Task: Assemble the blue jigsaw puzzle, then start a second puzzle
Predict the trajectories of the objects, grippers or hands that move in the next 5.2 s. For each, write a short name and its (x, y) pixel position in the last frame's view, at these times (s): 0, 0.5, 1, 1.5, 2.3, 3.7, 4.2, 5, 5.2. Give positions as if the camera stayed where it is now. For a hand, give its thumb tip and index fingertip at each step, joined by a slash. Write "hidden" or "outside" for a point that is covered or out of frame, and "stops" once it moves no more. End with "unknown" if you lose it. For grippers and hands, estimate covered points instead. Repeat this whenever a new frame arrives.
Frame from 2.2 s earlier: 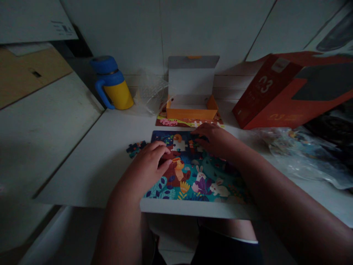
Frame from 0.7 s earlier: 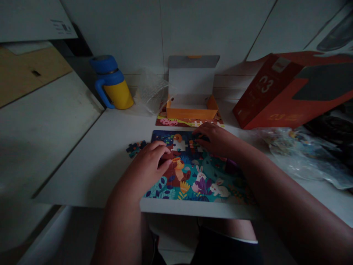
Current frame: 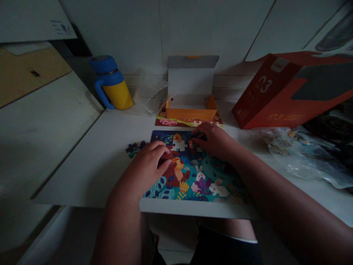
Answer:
dark blue edge puzzle piece: (197, 136) (206, 135) (203, 135) (202, 135) (202, 135) hidden hidden hidden hidden
teal puzzle piece: (132, 150) (132, 150) (132, 150) (132, 150) (132, 150) (171, 141) (205, 138) stops
left hand: (169, 159)/(170, 157) (188, 147)/(191, 145) (189, 143)/(196, 144) (187, 139)/(192, 140) (184, 136)/(191, 137) (170, 149)/(169, 134) (181, 157)/(182, 151) (180, 158)/(181, 155) (180, 158)/(181, 155)
right hand: (194, 139)/(193, 136) (201, 140)/(200, 133) (200, 138)/(199, 133) (200, 139)/(199, 132) (199, 139)/(200, 132) (195, 132)/(193, 131) (201, 140)/(203, 139) (202, 142)/(208, 142) (202, 143)/(208, 142)

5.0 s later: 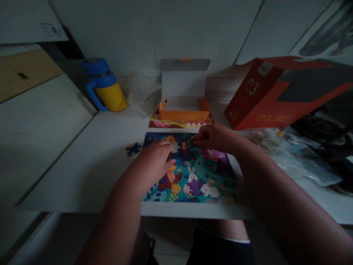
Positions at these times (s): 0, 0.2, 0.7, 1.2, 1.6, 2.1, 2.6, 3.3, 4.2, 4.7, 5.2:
navy and orange puzzle piece: (133, 149) (133, 149) (133, 149) (133, 149) (133, 149) (133, 149) (144, 146) (171, 147) (171, 148) (171, 149) hidden
left hand: (173, 160)/(174, 157) (173, 160)/(174, 157) (173, 160)/(173, 157) (173, 160)/(173, 157) (153, 152)/(154, 146) (132, 155)/(129, 149) (141, 140)/(140, 141) (164, 146)/(170, 144) (161, 152)/(166, 151) (164, 152)/(169, 151) (194, 204)/(195, 179)
right hand: (196, 144)/(201, 143) (195, 145)/(201, 144) (194, 147)/(195, 143) (194, 150)/(191, 143) (194, 149)/(192, 143) (192, 148)/(192, 144) (188, 140)/(190, 143) (176, 148)/(171, 143) (175, 150)/(170, 142) (175, 152)/(170, 150) (206, 131)/(209, 132)

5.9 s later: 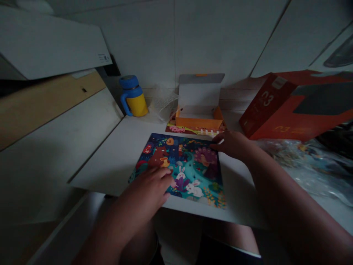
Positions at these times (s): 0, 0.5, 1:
blue jigsaw puzzle: (181, 165) (145, 154) (140, 146)
left hand: (165, 194)/(174, 185) (116, 159)/(125, 154) (145, 147)/(150, 141)
right hand: (211, 145)/(213, 145) (184, 161)/(182, 159) (168, 196)/(162, 188)

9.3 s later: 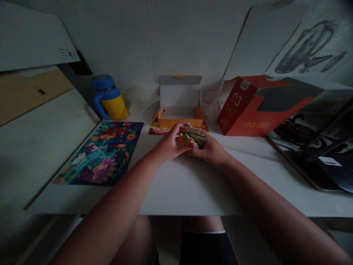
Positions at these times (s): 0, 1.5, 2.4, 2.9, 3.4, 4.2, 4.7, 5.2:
bunch of yellow and green puzzle pieces: (191, 138) (194, 143) (189, 143) (190, 143) (191, 145) (195, 138) (190, 138) (185, 135)
left hand: (197, 148)/(189, 127) (198, 161)/(194, 138) (196, 155)/(192, 128) (179, 125)/(187, 126) (192, 136)/(190, 132) (201, 147)/(194, 130) (198, 145)/(190, 131) (190, 135)/(182, 129)
right hand: (188, 151)/(188, 134) (210, 125)/(199, 135) (184, 156)/(185, 136) (184, 153)/(186, 133) (182, 159)/(185, 132) (195, 137)/(190, 133) (196, 134)/(193, 136) (197, 132)/(201, 137)

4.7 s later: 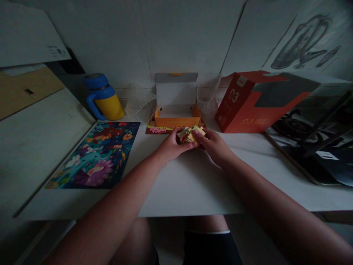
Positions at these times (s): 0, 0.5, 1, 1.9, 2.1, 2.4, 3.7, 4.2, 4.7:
bunch of yellow and green puzzle pieces: (188, 136) (182, 134) (170, 125) (175, 128) (175, 128) (175, 127) (182, 133) (181, 133) (162, 120)
yellow puzzle piece: (197, 133) (192, 136) (193, 143) (183, 160) (189, 165) (188, 163) (184, 161) stops
green and yellow puzzle piece: hidden hidden (172, 121) (177, 124) (177, 125) (177, 124) (191, 132) (194, 131) (175, 156)
left hand: (196, 144)/(187, 130) (188, 134)/(180, 127) (169, 122)/(163, 122) (174, 125)/(167, 124) (174, 125)/(167, 125) (174, 124)/(167, 124) (187, 132)/(179, 128) (186, 131)/(178, 127) (163, 117)/(156, 120)
right hand: (193, 132)/(190, 134) (194, 130)/(199, 135) (193, 137)/(198, 139) (186, 155)/(187, 157) (189, 155)/(183, 157) (189, 172)/(190, 156) (193, 137)/(198, 133) (199, 133)/(202, 132) (181, 151)/(182, 148)

